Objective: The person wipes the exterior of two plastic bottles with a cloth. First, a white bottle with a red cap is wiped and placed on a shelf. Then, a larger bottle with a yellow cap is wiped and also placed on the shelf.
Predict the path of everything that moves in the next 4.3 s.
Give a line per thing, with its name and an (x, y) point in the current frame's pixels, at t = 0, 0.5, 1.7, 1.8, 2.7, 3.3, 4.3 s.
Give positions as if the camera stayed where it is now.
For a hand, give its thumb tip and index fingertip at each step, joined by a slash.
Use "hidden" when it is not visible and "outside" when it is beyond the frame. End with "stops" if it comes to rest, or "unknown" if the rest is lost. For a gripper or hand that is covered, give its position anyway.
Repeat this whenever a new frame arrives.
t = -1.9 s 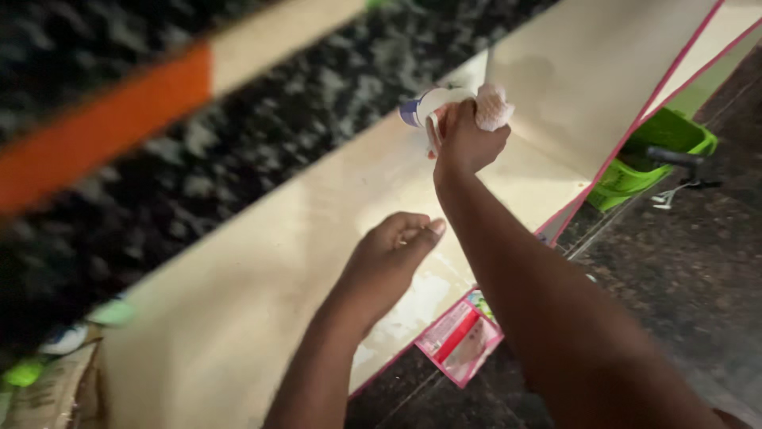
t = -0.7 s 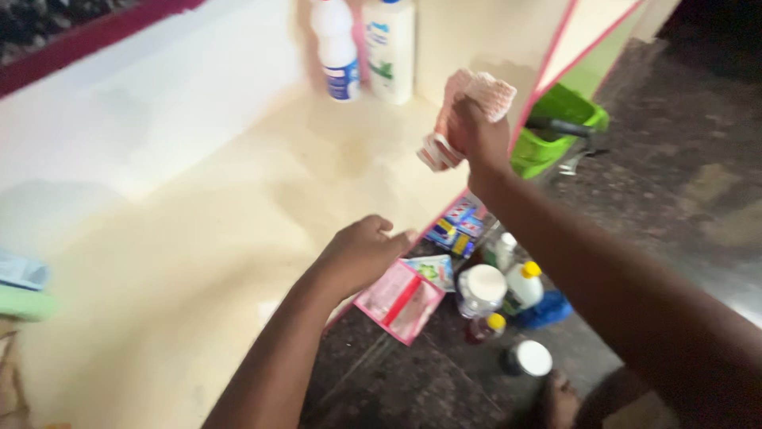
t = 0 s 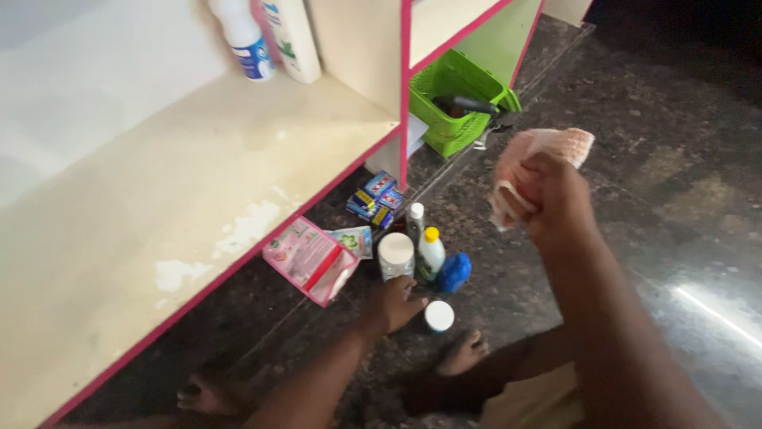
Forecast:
translucent bottle with yellow cap and green label: (430, 255) (428, 279) (511, 351) (494, 349) (421, 275) (415, 259) (415, 259)
pink and orange cloth: (533, 164) (548, 143) (626, 275) (629, 274) (614, 272) (577, 293) (515, 282)
left hand: (426, 302)/(414, 290) (429, 266)/(428, 245) (495, 280)/(484, 262) (481, 280)/(474, 261) (415, 227)/(421, 205) (567, 363)/(552, 306) (497, 257)/(487, 257)
right hand: (532, 161)/(532, 160) (578, 149)/(562, 133) (695, 244)/(659, 220) (701, 239)/(656, 222) (695, 231)/(643, 217) (625, 243)/(582, 234) (554, 293)/(513, 248)

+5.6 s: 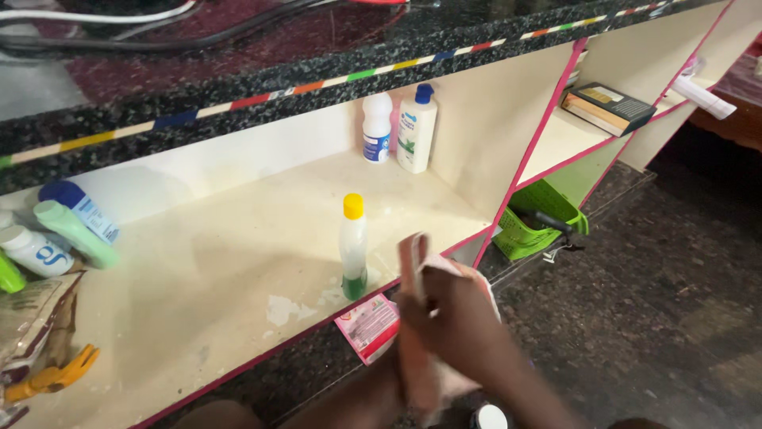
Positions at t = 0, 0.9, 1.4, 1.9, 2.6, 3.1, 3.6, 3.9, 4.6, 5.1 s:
translucent bottle with yellow cap and green label: (354, 249) (354, 249) (354, 249) (354, 249) (354, 249) (354, 249) (354, 249) (346, 248) (410, 278) (405, 289)
pink and orange cloth: (426, 322) (454, 278) (441, 297) (427, 319) (428, 360) (426, 364) (470, 303) (486, 288) (432, 298) (426, 318)
left hand: (436, 298)/(460, 312) (379, 232)/(444, 229) (421, 250)/(457, 246) (481, 310)/(428, 251) (457, 357)/(414, 265) (417, 373)/(407, 337) (376, 250)/(369, 246) (375, 239)/(338, 223) (426, 283)/(418, 273) (413, 284)/(413, 270)
right hand: (405, 298)/(415, 298) (483, 250)/(504, 216) (457, 270)/(445, 248) (478, 297)/(423, 248) (445, 304)/(428, 287) (421, 343)/(420, 353) (499, 276)/(471, 281) (514, 280)/(488, 263) (445, 303)/(438, 251) (412, 361)/(431, 265)

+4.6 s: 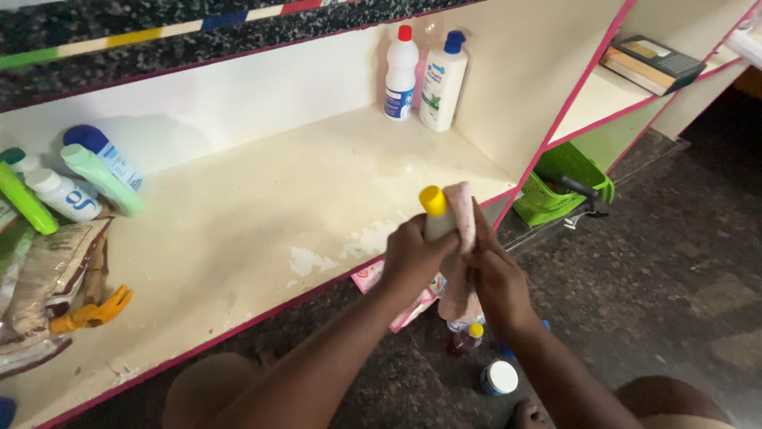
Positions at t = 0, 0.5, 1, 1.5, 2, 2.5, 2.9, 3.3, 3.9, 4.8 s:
translucent bottle with yellow cap and green label: (443, 229) (440, 240) (420, 274) (417, 338) (456, 292) (503, 306) (487, 269) (467, 250) (476, 263) (448, 237)
pink and orange cloth: (461, 253) (458, 269) (443, 280) (394, 316) (477, 288) (516, 300) (501, 261) (483, 240) (458, 246) (488, 247)
left hand: (456, 236)/(446, 228) (444, 236)/(441, 224) (411, 267)/(417, 257) (402, 293)/(412, 288) (427, 291)/(430, 269) (471, 313)/(450, 260) (489, 282)/(464, 242) (475, 256)/(421, 204) (435, 230)/(454, 237) (410, 238)/(423, 217)
right hand: (474, 257)/(468, 206) (441, 311)/(465, 217) (457, 333)/(454, 242) (417, 333)/(406, 301) (483, 340)/(471, 255) (504, 344)/(496, 262) (484, 309)/(496, 232) (455, 302)/(492, 203) (458, 298)/(465, 228) (503, 215)/(502, 195)

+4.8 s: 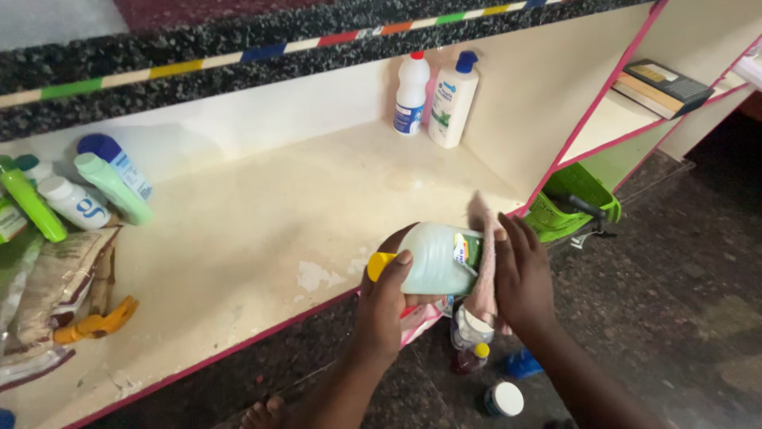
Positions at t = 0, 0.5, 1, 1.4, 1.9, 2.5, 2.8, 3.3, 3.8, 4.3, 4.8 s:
translucent bottle with yellow cap and green label: (443, 260) (473, 280) (447, 254) (444, 267) (471, 282) (484, 284) (462, 270) (442, 249) (438, 211) (463, 197) (453, 198)
pink and orange cloth: (483, 268) (445, 266) (516, 258) (469, 266) (446, 245) (463, 258) (482, 269) (505, 263) (483, 291) (484, 306) (473, 306)
left hand: (404, 257)/(418, 235) (446, 265)/(460, 247) (393, 247)/(427, 245) (404, 262)/(430, 246) (430, 263)/(452, 254) (438, 257)/(461, 252) (425, 258)/(446, 251) (371, 224)/(409, 220) (448, 236)/(412, 198) (461, 244)/(428, 185) (442, 229)/(432, 192)
right hand: (500, 235)/(499, 215) (458, 267)/(450, 225) (528, 222)/(511, 222) (484, 245)/(477, 224) (460, 265)/(459, 222) (473, 262)/(475, 219) (505, 246)/(497, 230) (518, 229)/(512, 223) (517, 234)/(489, 231) (527, 249)/(491, 249) (505, 265)/(500, 251)

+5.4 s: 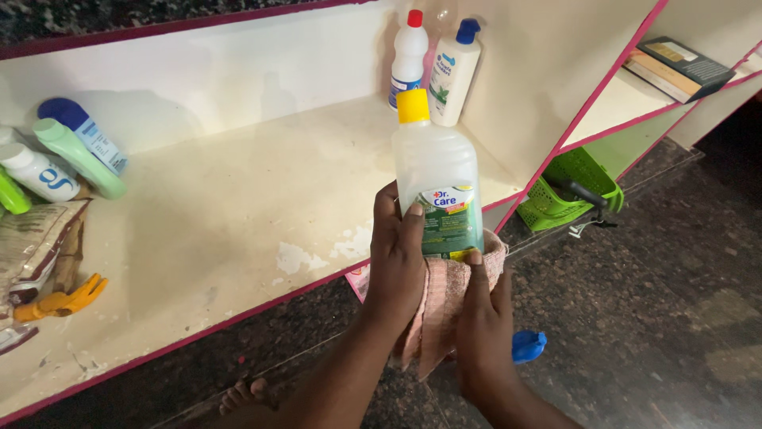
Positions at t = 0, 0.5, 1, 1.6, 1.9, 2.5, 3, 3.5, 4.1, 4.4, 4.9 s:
translucent bottle with yellow cap and green label: (438, 185) (435, 185) (464, 199) (467, 198) (471, 201) (471, 199) (471, 198) (470, 198) (482, 188) stops
pink and orange cloth: (445, 300) (441, 295) (462, 289) (464, 290) (467, 291) (473, 286) stops
left hand: (416, 208)/(417, 186) (411, 203)/(415, 187) (438, 221)/(440, 199) (436, 222)/(446, 199) (437, 224)/(449, 199) (452, 244)/(449, 190) (449, 256)/(446, 186) (439, 267)/(435, 181) (445, 265)/(447, 178) (445, 261)/(445, 179) (447, 253)/(442, 182)
right hand: (480, 257)/(484, 250) (469, 256)/(471, 227) (474, 236)/(479, 215) (468, 240)/(483, 211) (468, 241)/(484, 212) (495, 227)/(486, 200) (476, 239)/(485, 206) (480, 239)/(484, 206) (492, 236)/(493, 204) (496, 234)/(494, 206) (493, 232)/(495, 199)

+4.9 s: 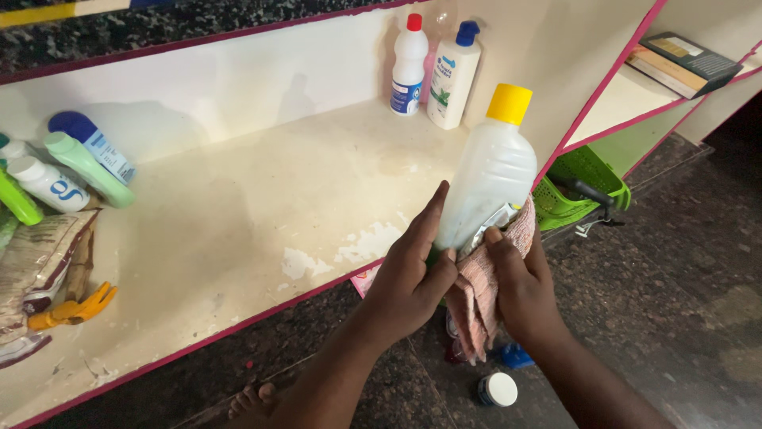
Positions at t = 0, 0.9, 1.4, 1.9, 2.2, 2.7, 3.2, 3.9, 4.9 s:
translucent bottle with yellow cap and green label: (488, 186) (486, 186) (485, 191) (482, 193) (482, 193) (475, 196) (479, 194) (489, 189) (489, 186)
pink and orange cloth: (479, 286) (472, 286) (469, 288) (464, 291) (463, 291) (459, 293) (469, 287) (501, 279) (485, 282)
left hand: (449, 254)/(442, 184) (446, 239)/(448, 190) (448, 236)/(451, 197) (446, 235)/(449, 203) (447, 229)/(448, 206) (445, 224)/(444, 219) (438, 218)/(450, 206) (460, 261)/(456, 188) (457, 246)/(460, 194)
right hand: (495, 233)/(497, 199) (487, 242)/(503, 201) (486, 245)/(504, 201) (483, 248)/(504, 202) (482, 248)/(503, 202) (477, 253)/(498, 209) (483, 240)/(496, 203) (511, 232)/(500, 210) (499, 238)/(513, 194)

